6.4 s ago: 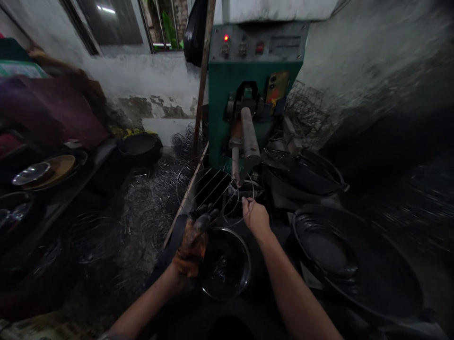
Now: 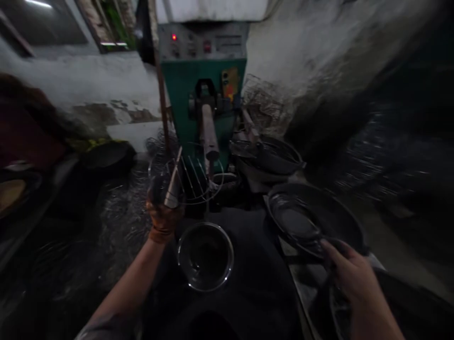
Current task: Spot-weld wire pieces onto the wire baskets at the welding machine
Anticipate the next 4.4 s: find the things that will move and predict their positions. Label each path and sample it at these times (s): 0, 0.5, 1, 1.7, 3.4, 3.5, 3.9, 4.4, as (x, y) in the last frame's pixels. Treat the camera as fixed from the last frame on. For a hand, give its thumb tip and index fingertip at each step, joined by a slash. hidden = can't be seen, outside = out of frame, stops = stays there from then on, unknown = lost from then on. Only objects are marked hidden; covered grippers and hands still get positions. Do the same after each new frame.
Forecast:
round wire basket: (186, 178) (175, 211) (190, 212) (192, 209) (192, 214) (190, 214) (186, 215) (184, 215)
wire ring: (302, 223) (278, 217) (193, 214) (192, 212) (192, 214) (190, 214) (186, 214) (184, 215)
left hand: (171, 194)/(161, 191) (166, 227)/(137, 205) (182, 212)/(173, 195) (191, 215)/(181, 200) unknown
right hand: (322, 246)/(322, 245) (268, 212)/(268, 213) (214, 220)/(210, 221) (200, 211)/(196, 213) (204, 221)/(200, 225) (202, 224)/(197, 227) (198, 235)/(190, 238) (195, 233)/(187, 237)

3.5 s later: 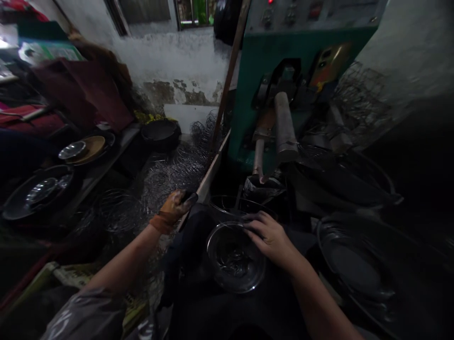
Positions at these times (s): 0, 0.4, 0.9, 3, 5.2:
round wire basket: (236, 212) (230, 210) (229, 211) (256, 192) (265, 190)
wire ring: (236, 212) (230, 209) (229, 210) (257, 189) (266, 186)
left hand: (195, 200)/(194, 203) (206, 199)/(198, 203) (212, 194)/(207, 197) (245, 197)/(244, 191) unknown
right hand: (247, 228)/(240, 228) (239, 236)/(230, 236) (238, 234)/(228, 233) (268, 190)/(270, 196) (289, 200)/(286, 199)

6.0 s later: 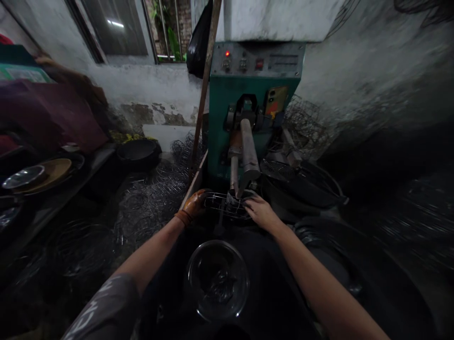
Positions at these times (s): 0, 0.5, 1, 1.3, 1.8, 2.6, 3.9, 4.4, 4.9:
round wire basket: (226, 205) (228, 203) (238, 204) (237, 206) (225, 203) (232, 205) (224, 204) (240, 202) (232, 203)
wire ring: (226, 200) (228, 198) (238, 199) (237, 201) (225, 199) (232, 200) (224, 198) (240, 198) (233, 198)
right hand: (244, 205)/(241, 208) (244, 200)/(239, 201) (260, 211)/(255, 203) (256, 208)/(252, 204) (242, 199)/(238, 196) (254, 202)/(249, 195) (244, 199)/(239, 194) (261, 208)/(256, 197) (252, 202)/(246, 196)

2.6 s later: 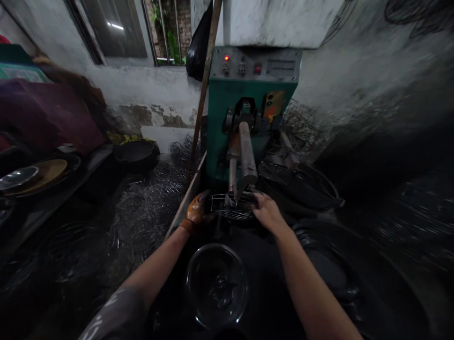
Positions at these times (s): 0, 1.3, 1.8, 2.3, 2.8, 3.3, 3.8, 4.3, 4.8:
round wire basket: (231, 206) (223, 205) (240, 204) (232, 204) (237, 206) (242, 204) (235, 205) (226, 203) (227, 206)
wire ring: (231, 201) (223, 199) (240, 200) (232, 199) (237, 201) (242, 199) (235, 200) (226, 198) (227, 201)
right hand: (253, 204)/(248, 196) (243, 200)/(238, 196) (260, 209)/(255, 199) (251, 204)/(245, 197) (256, 205)/(251, 201) (260, 207)/(257, 203) (254, 205)/(250, 199) (241, 201)/(235, 197) (244, 205)/(236, 201)

